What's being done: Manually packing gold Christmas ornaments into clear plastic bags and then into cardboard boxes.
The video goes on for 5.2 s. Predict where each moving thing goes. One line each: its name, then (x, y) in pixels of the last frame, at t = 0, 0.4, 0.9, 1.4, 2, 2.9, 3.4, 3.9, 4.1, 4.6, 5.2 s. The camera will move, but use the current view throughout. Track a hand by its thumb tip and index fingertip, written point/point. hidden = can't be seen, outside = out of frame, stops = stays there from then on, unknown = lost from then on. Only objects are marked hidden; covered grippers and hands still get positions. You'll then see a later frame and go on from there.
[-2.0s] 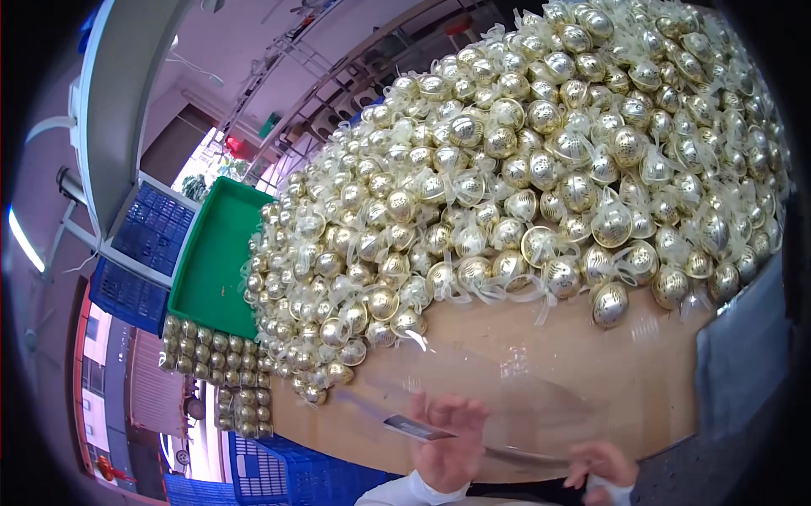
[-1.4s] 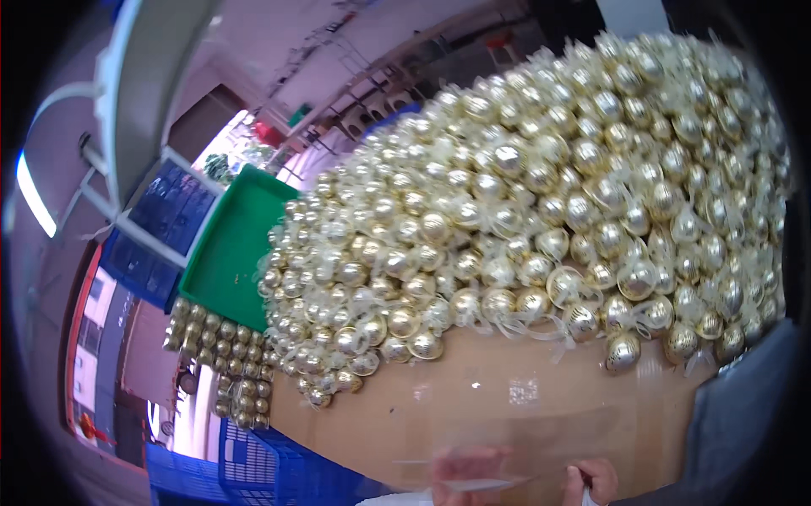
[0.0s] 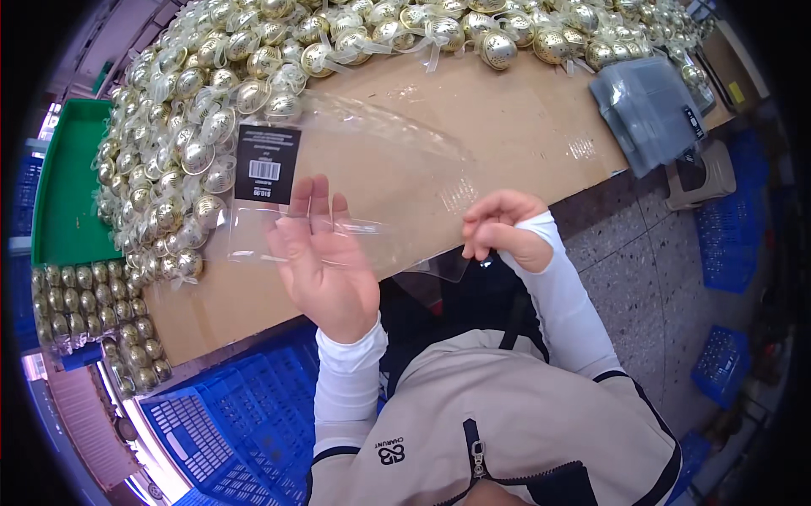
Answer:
clear plastic box with black label: (348, 190) (332, 201) (426, 269) (395, 300) (386, 308) (410, 321) (412, 321) (416, 312) stops
left hand: (272, 229)/(285, 193) (252, 236)/(268, 202) (323, 293)/(299, 217) (337, 320)/(342, 270) (300, 322)/(342, 309) (407, 330)/(394, 311) (399, 329)/(385, 307) (402, 322)/(395, 297) (402, 322)/(394, 297) (403, 324)/(395, 299) (398, 327)/(388, 299)
right hand: (476, 234)/(469, 221) (516, 214)/(513, 208) (517, 239)/(498, 162) (439, 258)/(426, 229) (431, 273)/(422, 265) (441, 334)/(423, 292) (440, 291)/(417, 282) (413, 269)/(424, 260) (406, 260)/(429, 264) (425, 276)/(420, 263) (410, 261)/(429, 252)

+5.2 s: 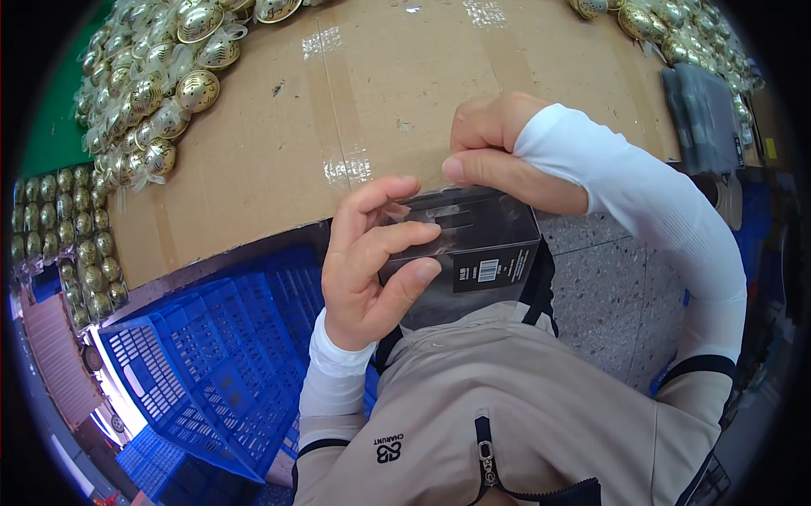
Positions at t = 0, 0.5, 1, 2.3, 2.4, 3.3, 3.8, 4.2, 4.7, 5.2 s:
clear plastic box with black label: (461, 250) (469, 258) (469, 262) (457, 270) (456, 272) (381, 105) (367, 113) (369, 118) (373, 112) (375, 113)
gold bell ornament with ribbon: outside outside outside outside outside outside outside outside outside (507, 11)
left hand: (438, 266)/(433, 226) (447, 272)/(437, 227) (446, 274)/(432, 232) (417, 217)/(413, 230) (416, 221)/(413, 235) (352, 198)/(317, 131) (294, 170)/(279, 119) (301, 174)/(286, 127) (303, 160)/(291, 117) (278, 159)/(274, 128)
right hand: (467, 180)/(491, 176) (461, 189)/(482, 209) (481, 230)/(476, 209) (457, 217)/(473, 228) (463, 213)/(474, 223) (538, 32)/outside (572, 7)/outside (547, 1)/outside (533, 40)/outside (522, 49)/outside

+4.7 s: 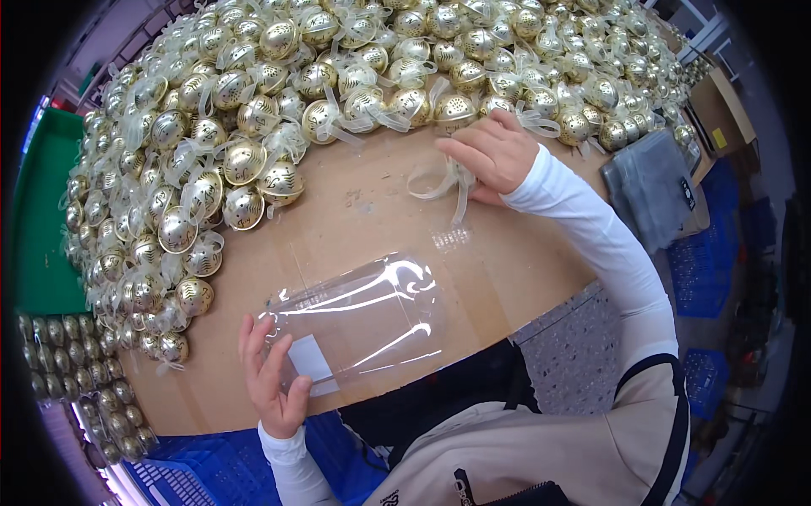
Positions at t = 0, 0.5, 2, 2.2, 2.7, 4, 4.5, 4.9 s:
clear plastic box with black label: (352, 325) (354, 324) (351, 327) (343, 329) (349, 319) (353, 306) (351, 310) (353, 315)
gold bell ornament with ribbon: (471, 162) (447, 187) (392, 327) (307, 350) (286, 322) stops
gold bell ornament with ribbon: hidden hidden hidden hidden hidden (577, 213) (572, 264) (440, 286)
left hand: (310, 377)/(288, 337) (291, 380)/(277, 345) (281, 370)/(275, 339) (291, 369)/(282, 335) (289, 369)/(281, 337) (277, 359)/(268, 324) stops
right hand: (475, 198)/(448, 146) (466, 211)/(444, 157) (422, 341)/(374, 297) (349, 363)/(307, 324) (396, 310)/(368, 299) (570, 219)/(582, 187) (567, 294)/(572, 238) (457, 317)/(425, 259)

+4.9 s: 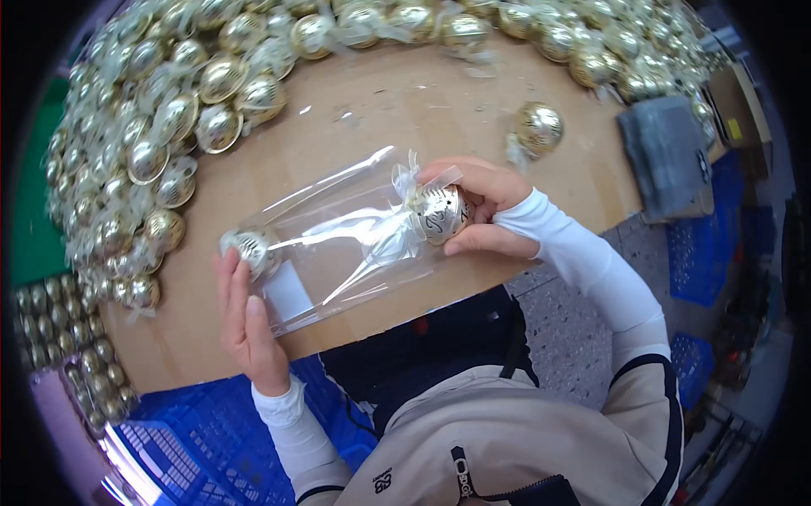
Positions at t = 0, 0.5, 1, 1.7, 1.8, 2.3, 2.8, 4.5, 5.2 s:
clear plastic box with black label: (336, 247) (326, 251) (345, 257) (351, 252) (351, 253) (351, 252) (352, 252) hidden (347, 248)
gold bell ornament with ribbon: (438, 213) (321, 293) (287, 308) (287, 308) (287, 308) (287, 308) (287, 308) hidden hidden
gold bell ornament with ribbon: (536, 129) (536, 129) (536, 129) (552, 120) (548, 117) (547, 110) (558, 135) (312, 222) (312, 222)
gold bell ornament with ribbon: (464, 33) (464, 33) (464, 33) (464, 33) (464, 33) (464, 33) (464, 33) (483, 48) (454, 222)
left hand: (249, 300)/(241, 260) (255, 320)/(250, 266) (267, 314)/(255, 266) stops
right hand: (455, 253)/(422, 182) (364, 299)/(321, 272) (380, 297)/(362, 274) (570, 140)/(552, 96) (569, 135)/(554, 88) (543, 140)/(562, 81) (559, 167)/(560, 108) (502, 68)/(473, 49) (480, 257)/(440, 199)

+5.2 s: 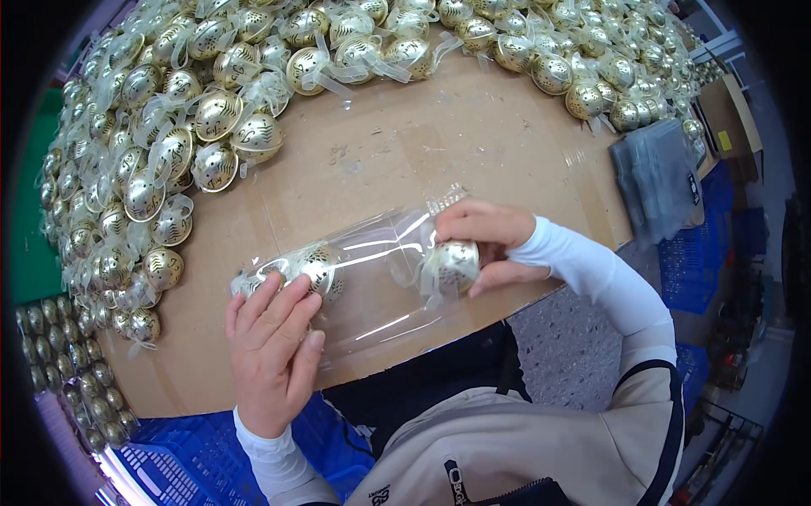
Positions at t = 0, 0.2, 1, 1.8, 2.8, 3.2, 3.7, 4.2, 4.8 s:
clear plastic box with black label: (348, 288) (345, 287) (347, 282) (347, 287) (346, 277) (350, 287) (350, 276) (351, 275) (361, 266)
gold bell ornament with ribbon: (454, 264) (405, 289) (343, 321) stops
gold bell ornament with ribbon: hidden hidden hidden (646, 61) (488, 227) (382, 242) (375, 238) stops
gold bell ornament with ribbon: hidden hidden hidden hidden hidden hidden hidden (650, 66) (558, 173)
left hand: (315, 338)/(314, 300) (306, 318)/(311, 290) (313, 332)/(304, 294) (300, 346)/(291, 308) (321, 326)/(307, 287) (356, 323)/(356, 279) (347, 318)/(355, 274) (343, 323)/(349, 282) (354, 316)/(358, 266)
right hand: (478, 296)/(439, 239) (437, 307)/(387, 263) (575, 122)/(566, 97) (633, 69)/(646, 51) (497, 260)/(466, 195) (384, 268)/(366, 215) (655, 67)/(655, 58) (646, 74)/(645, 52) (559, 210)/(547, 141)

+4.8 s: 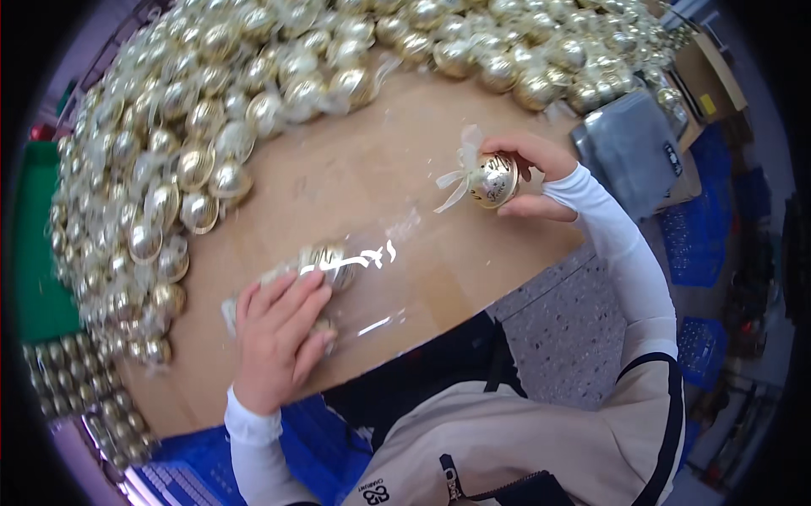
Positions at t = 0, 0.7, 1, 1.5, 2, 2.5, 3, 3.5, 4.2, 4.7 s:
clear plastic box with black label: (323, 293) (314, 309) (324, 313) (309, 311) (317, 339) (321, 359) (344, 350) (302, 367) (308, 359) (280, 360)
gold bell ornament with ribbon: (329, 266) (329, 266) (330, 264) (267, 331) (289, 379) (290, 384) (302, 357) hidden hidden hidden
gold bell ornament with ribbon: (492, 180) (349, 318) (355, 319) (340, 289) (351, 322) (357, 337) (354, 331) hidden hidden hidden
left hand: (324, 337)/(320, 294) (322, 332)/(322, 295) (318, 298)/(319, 253) (248, 354)/(207, 302) (291, 439)/(281, 402) (299, 413)/(284, 399) (370, 397)/(337, 386) (342, 388)/(301, 375) (296, 383)/(268, 368) (284, 375)/(251, 353)
right hand: (507, 214)/(485, 147) (387, 319)/(370, 289) (413, 331)/(407, 306) (402, 286)/(396, 235) (420, 362)/(376, 337) (432, 357)/(406, 362) (399, 371)/(376, 346) (368, 389)/(336, 376) (319, 395)/(310, 376) (276, 334)/(294, 329)

